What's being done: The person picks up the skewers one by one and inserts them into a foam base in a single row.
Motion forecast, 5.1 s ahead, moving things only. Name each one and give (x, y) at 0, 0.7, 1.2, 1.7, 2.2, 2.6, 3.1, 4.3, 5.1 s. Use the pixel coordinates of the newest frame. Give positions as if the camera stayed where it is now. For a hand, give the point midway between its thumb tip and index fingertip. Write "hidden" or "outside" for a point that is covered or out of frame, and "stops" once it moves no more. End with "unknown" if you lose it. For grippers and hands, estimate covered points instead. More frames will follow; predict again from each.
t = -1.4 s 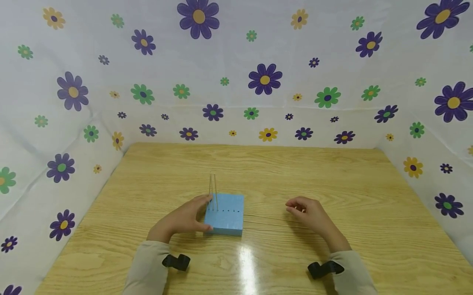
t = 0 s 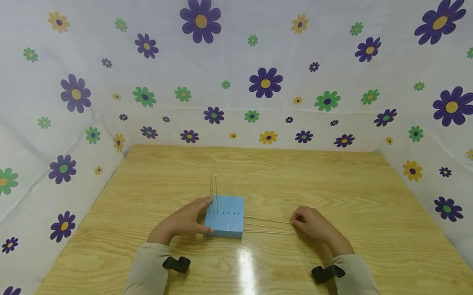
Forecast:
thin wooden skewer: (274, 221) (277, 208) (267, 189) (260, 181) (254, 176) (242, 183) (232, 185) (223, 196) (223, 195)
right hand: (290, 221) (291, 209) (277, 196) (262, 191) (251, 191) (239, 196) (228, 200) (225, 208) (228, 204)

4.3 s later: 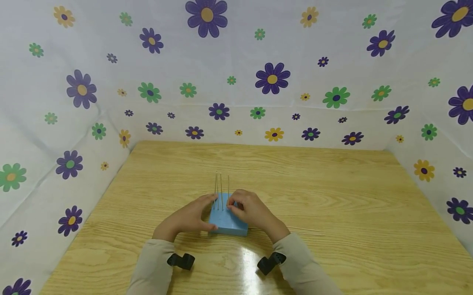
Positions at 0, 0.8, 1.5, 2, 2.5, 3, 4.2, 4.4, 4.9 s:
thin wooden skewer: (285, 227) (285, 227) (285, 227) (285, 227) (285, 227) (285, 227) (283, 223) (287, 217) (298, 198)
right hand: (230, 206) (233, 202) (260, 202) (280, 203) (293, 207) (300, 218) (303, 223) (306, 218) (304, 204)

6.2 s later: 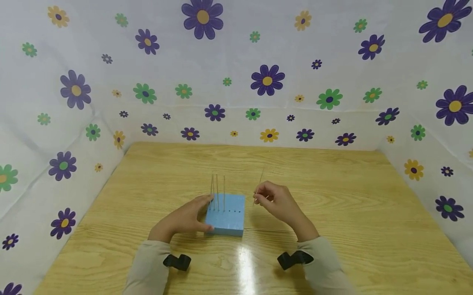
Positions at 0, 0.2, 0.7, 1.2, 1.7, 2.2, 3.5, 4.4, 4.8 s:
thin wooden skewer: (259, 184) (250, 182) (237, 181) (232, 188) (231, 193) stops
right hand: (255, 195) (246, 194) (233, 197) (231, 203) (231, 208) (231, 208) (272, 210) (289, 217) (291, 222)

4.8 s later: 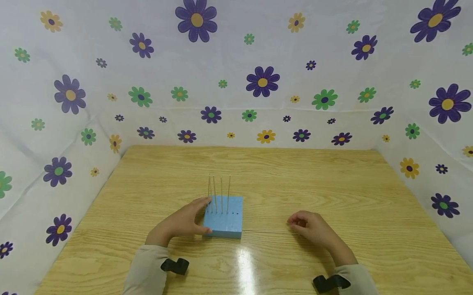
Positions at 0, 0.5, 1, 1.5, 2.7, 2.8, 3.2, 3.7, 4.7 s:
thin wooden skewer: (275, 232) (275, 232) (275, 231) (278, 215) (267, 183) (264, 183) (252, 183) (240, 187) (234, 194)
right hand: (289, 223) (289, 228) (289, 228) (294, 217) (265, 196) (262, 196) (248, 196) (237, 199) (235, 207)

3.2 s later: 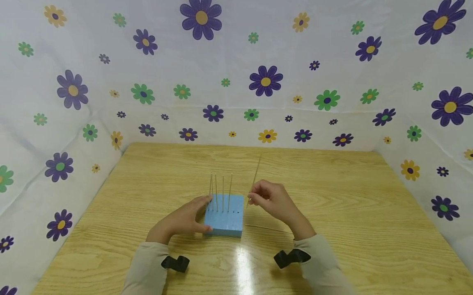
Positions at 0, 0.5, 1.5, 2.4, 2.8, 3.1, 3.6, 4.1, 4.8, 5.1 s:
thin wooden skewer: (253, 182) (241, 186) (235, 193) stops
thin wooden skewer: (276, 229) (276, 229) (276, 229) (276, 229) (276, 229) (276, 229) (276, 229) (276, 229) (275, 230) (278, 220)
right hand: (250, 195) (239, 198) (236, 205) (241, 208) (266, 213) (276, 215) (285, 220) (285, 227) (286, 228) (292, 221)

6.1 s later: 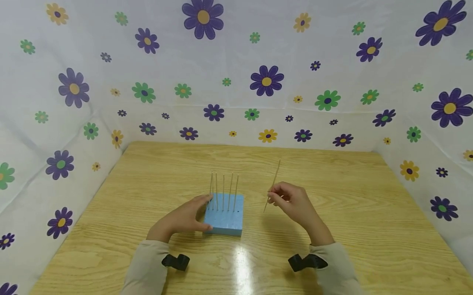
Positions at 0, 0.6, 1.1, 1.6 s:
thin wooden skewer: (272, 186) (253, 184) (245, 187) hidden
right hand: (270, 194) (250, 192) (243, 195) unknown

